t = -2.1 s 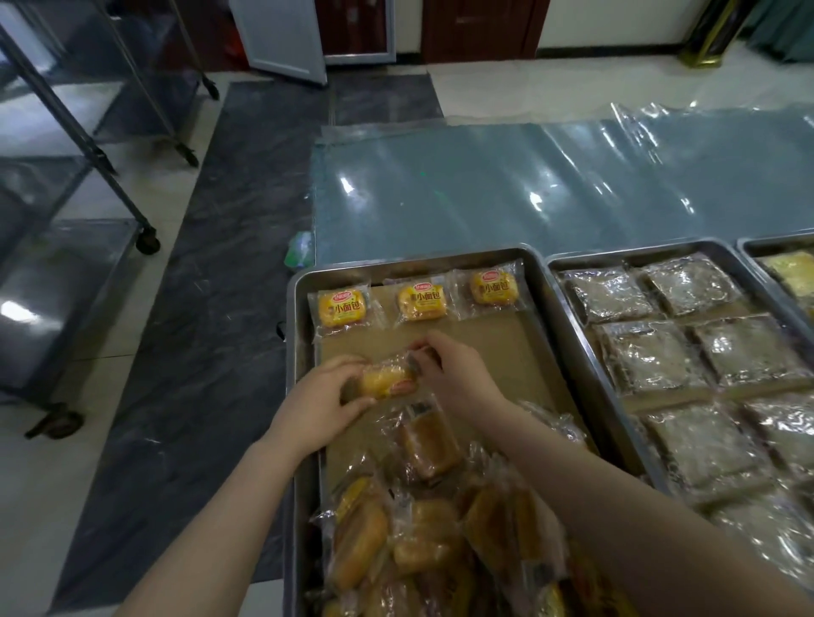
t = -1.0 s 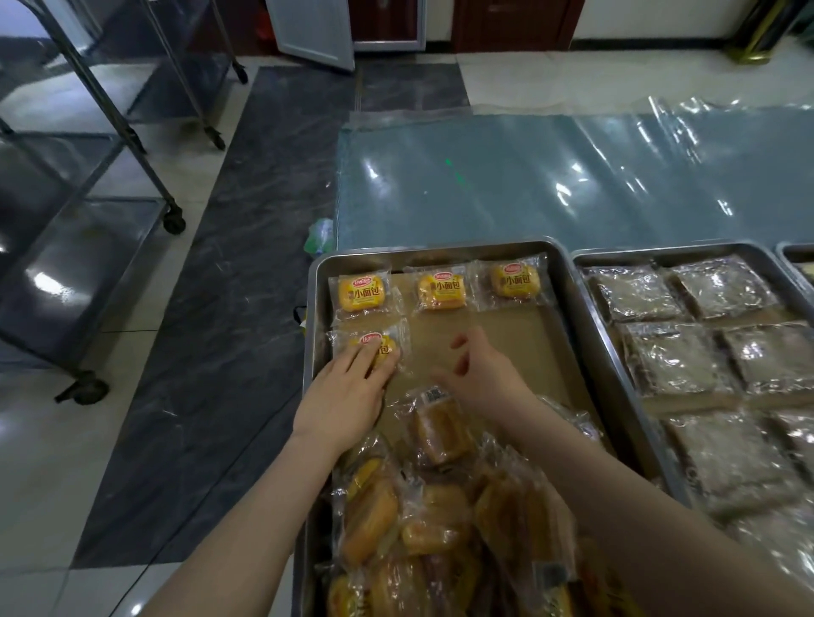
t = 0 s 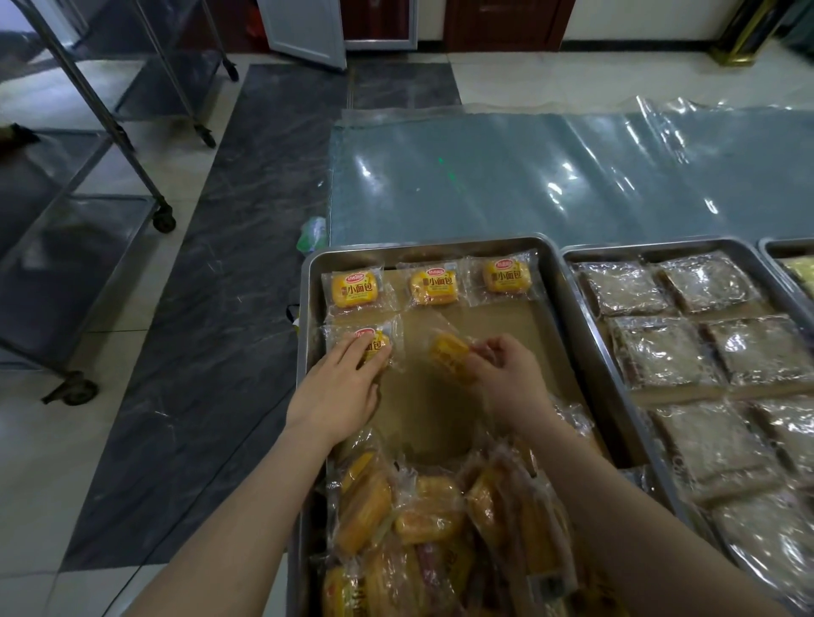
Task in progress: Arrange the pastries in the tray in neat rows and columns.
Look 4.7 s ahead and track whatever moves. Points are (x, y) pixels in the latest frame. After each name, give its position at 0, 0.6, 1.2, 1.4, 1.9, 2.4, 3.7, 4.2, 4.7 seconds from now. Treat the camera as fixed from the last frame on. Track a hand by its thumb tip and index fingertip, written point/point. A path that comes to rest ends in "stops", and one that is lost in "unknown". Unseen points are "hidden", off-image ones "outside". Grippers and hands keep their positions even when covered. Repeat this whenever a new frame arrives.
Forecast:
yellow wrapped bun: (453, 355) (464, 360) (444, 364) (437, 370) (430, 333) (439, 331) stops
yellow wrapped bun: (575, 435) (575, 435) (575, 435) (575, 435) (575, 435) (575, 435) (509, 320) (518, 325) (523, 321)
right hand: (467, 357)/(474, 349) (495, 347)/(498, 320) (488, 355)/(479, 340) (442, 391)/(429, 345) (412, 356)/(429, 304) (477, 369)/(481, 332) (491, 328)/(475, 311) (496, 347)/(495, 304) (528, 377)/(528, 326)

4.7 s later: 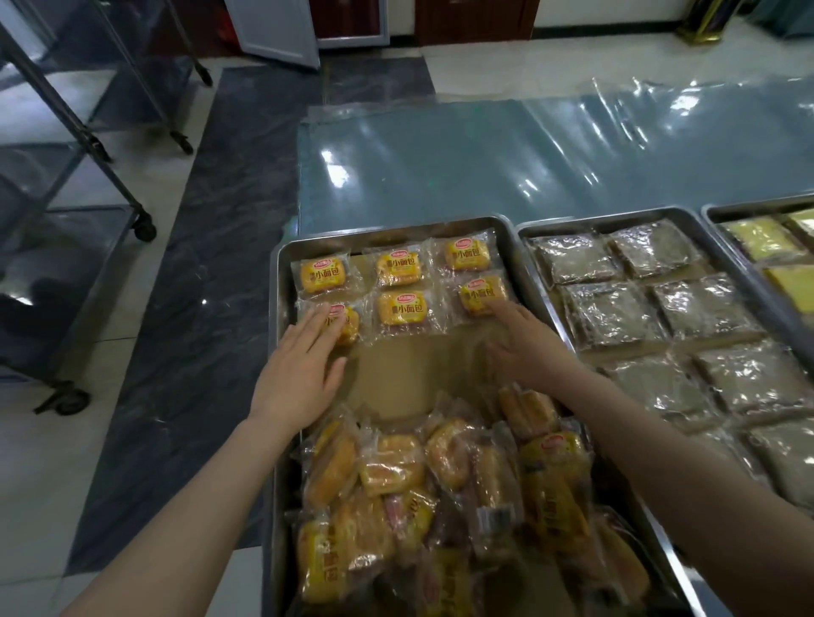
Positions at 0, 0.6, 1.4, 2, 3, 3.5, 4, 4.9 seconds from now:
yellow wrapped bun: (528, 410) (521, 405) (494, 378) (480, 381) (495, 340) stops
yellow wrapped bun: (332, 468) (332, 468) (332, 468) (332, 468) (393, 399) (421, 409) (422, 377) (404, 372)
left hand: (345, 356)/(341, 311) (437, 478)/(434, 425) (435, 485)/(436, 441) (441, 451)/(431, 450) (385, 419)/(399, 392) (397, 431)/(437, 419) (383, 416)/(407, 395) (378, 493)/(342, 423)
right hand: (483, 343)/(482, 296) (539, 476)/(526, 445) (520, 371)/(514, 365) (510, 390)/(488, 362) (512, 384)/(477, 364) (466, 403)/(453, 404) (443, 386)/(466, 350) (412, 385)/(393, 356)

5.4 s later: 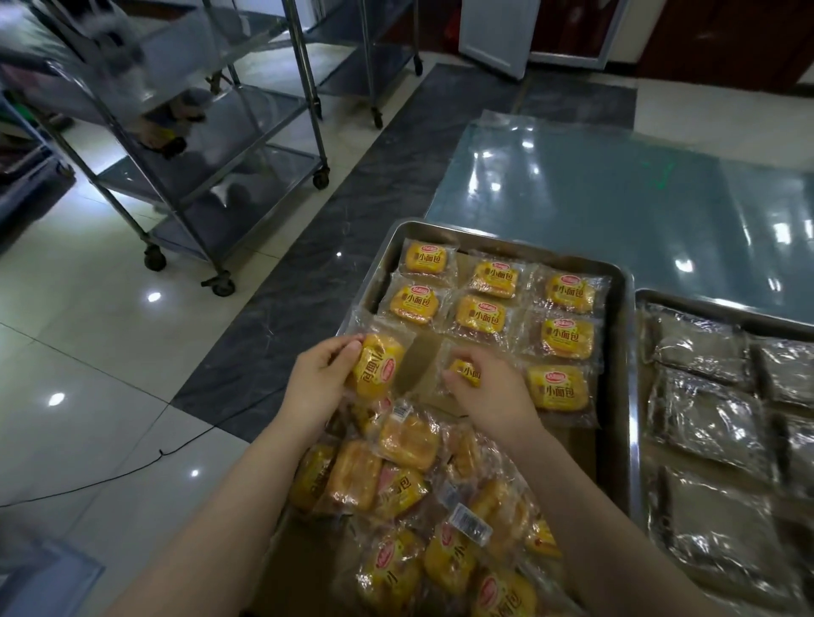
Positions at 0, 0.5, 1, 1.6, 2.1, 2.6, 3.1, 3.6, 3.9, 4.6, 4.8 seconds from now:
yellow wrapped bun: (376, 364) (417, 338) (387, 347) (396, 346) stops
yellow wrapped bun: (368, 415) (368, 415) (368, 415) (368, 415) (364, 408) (351, 422) (363, 406) (356, 408) (364, 409) (364, 409) (370, 404)
yellow wrapped bun: (410, 439) (410, 439) (410, 439) (410, 439) (413, 470) (419, 493) (484, 428) (471, 419) (442, 431) (473, 432) (473, 430)
left hand: (355, 341)/(366, 332) (354, 337)/(352, 308) (350, 360)/(336, 322) (354, 370)/(355, 330) (383, 454)/(402, 413) (384, 473)/(387, 422) (404, 459)/(402, 412) (435, 456)/(427, 403) (438, 466)/(424, 424) (407, 423)/(408, 403) (411, 433)/(400, 389)
right hand: (445, 371)/(449, 346) (440, 337)/(443, 325) (382, 355)/(385, 314) (420, 364)/(419, 344) (411, 482)/(440, 437) (408, 553)/(452, 453) (501, 453)/(485, 452) (493, 442)/(480, 436) (465, 453)/(471, 431) (512, 429)/(511, 432) (508, 421)/(512, 422)

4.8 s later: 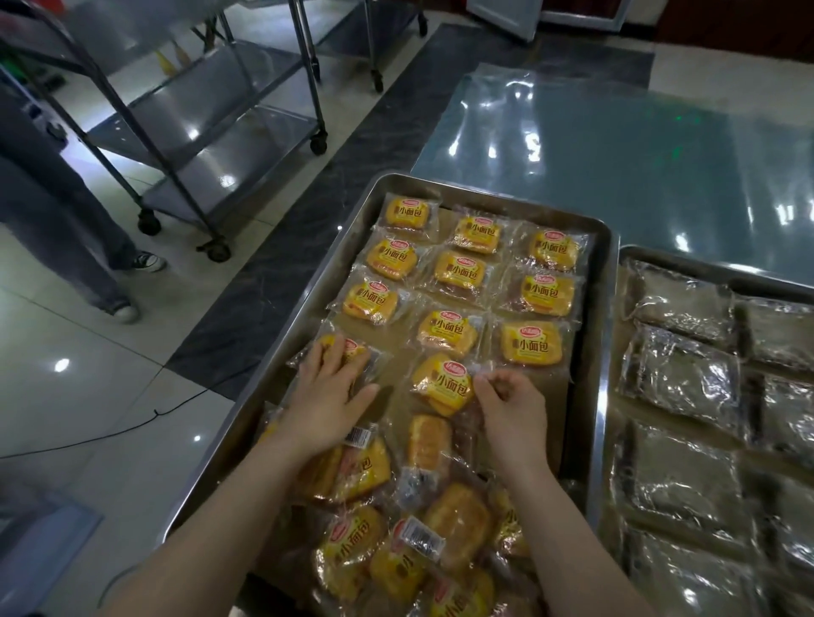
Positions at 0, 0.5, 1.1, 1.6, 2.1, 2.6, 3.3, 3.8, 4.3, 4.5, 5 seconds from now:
yellow wrapped bun: (448, 331) (448, 331) (450, 314) stops
yellow wrapped bun: (443, 383) (421, 381) (415, 362) (428, 360) stops
yellow wrapped bun: (319, 469) (319, 469) (319, 469) (319, 469) (314, 470) (224, 422) (346, 338) (534, 438) (501, 410) (504, 401) (521, 404)
yellow wrapped bun: (281, 447) (281, 447) (281, 447) (281, 447) (281, 447) (281, 447) (281, 447) hidden hidden hidden (318, 395)
left hand: (378, 383)/(370, 340) (386, 346)/(382, 295) (401, 326)/(398, 285) (329, 407)/(338, 364) (323, 449)/(315, 438) (164, 377)/(251, 389) (281, 308)/(308, 303) (309, 450)/(314, 425) (297, 480)/(300, 424) (292, 465)/(324, 426) (301, 442)/(324, 416)
right hand: (478, 373)/(481, 374) (425, 350)/(440, 305) (417, 334)/(432, 298) (461, 404)/(456, 389) (386, 464)/(391, 413) (211, 443)/(220, 383) (381, 342)/(391, 317) (567, 434)/(589, 430) (491, 434)/(499, 379) (502, 423)/(504, 372) (454, 424)/(470, 388)

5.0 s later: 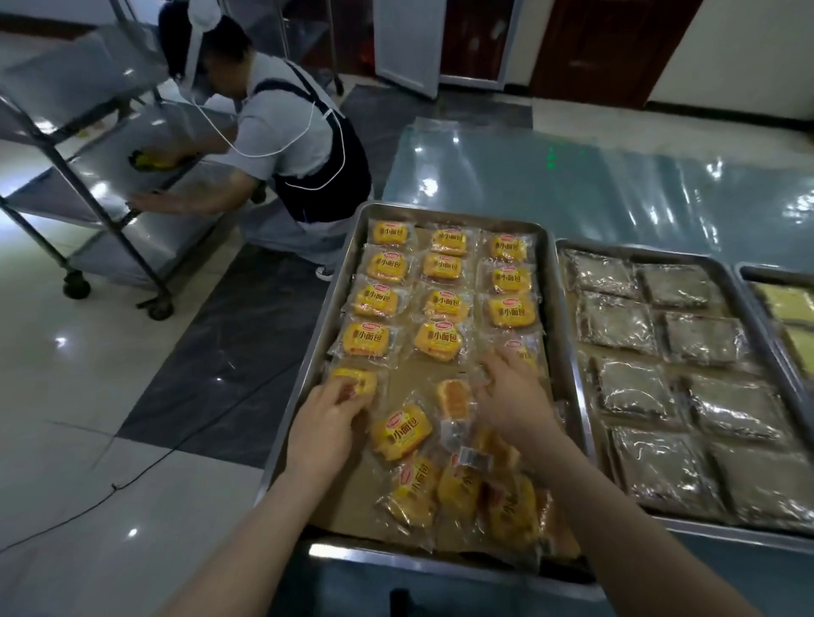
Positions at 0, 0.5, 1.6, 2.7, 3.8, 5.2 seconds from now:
yellow wrapped bun: (454, 398) (450, 406) (461, 419) (453, 400) (438, 415) (434, 392)
yellow wrapped bun: (402, 431) (402, 431) (402, 431) (390, 447) (351, 446) (356, 441)
left hand: (350, 421)/(367, 394) (352, 418)/(366, 387) (376, 423)/(370, 378) (378, 465)/(405, 433) (343, 456)/(327, 417) (365, 458)/(328, 405)
right hand: (475, 375)/(479, 350) (441, 410)/(439, 383) (453, 432)/(460, 390) (463, 421)/(467, 395) (440, 437)/(430, 372) (431, 400)/(438, 354)

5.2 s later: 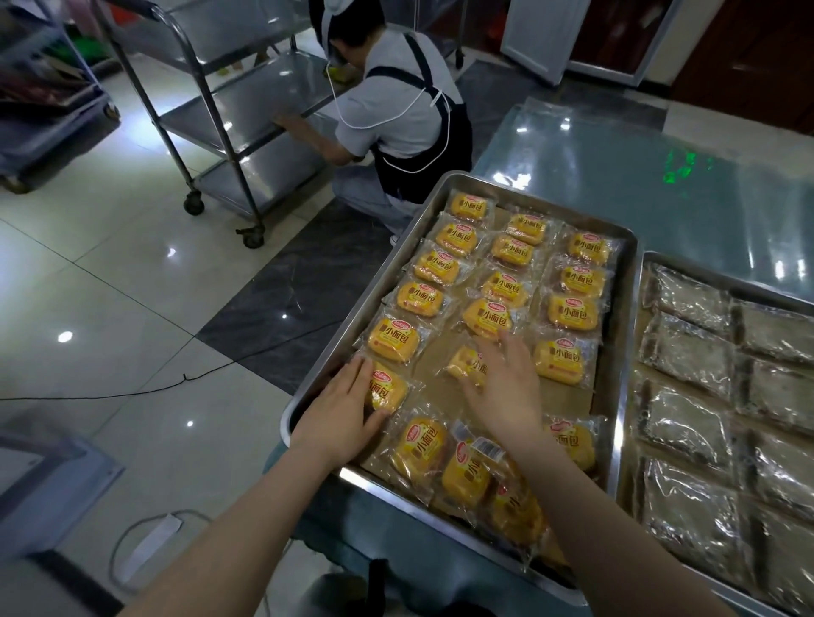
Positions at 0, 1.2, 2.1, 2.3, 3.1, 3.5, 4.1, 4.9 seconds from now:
yellow wrapped bun: (571, 444) (562, 438) (542, 396) (548, 397) (543, 410) (531, 415) (559, 432) hidden
yellow wrapped bun: (499, 455) (507, 440) (474, 391) (469, 398) (462, 396) (463, 381) (467, 374) (529, 382)
yellow wrapped bun: (418, 447) (418, 447) (418, 447) (418, 447) (418, 447) (418, 447) (418, 447) (433, 464)
left hand: (388, 404)/(368, 348) (474, 414)/(481, 384) (462, 410)/(485, 363) (456, 416)/(480, 374) (455, 421)/(466, 370) (448, 390)/(459, 363) (440, 367)/(443, 353) (453, 490)/(470, 435)
right hand: (463, 372)/(482, 331) (563, 465)/(544, 425) (554, 416)/(546, 373) (532, 433)/(529, 392) (526, 439)/(520, 401) (531, 428)/(532, 395) (488, 371)/(501, 369) (522, 381)/(539, 357)

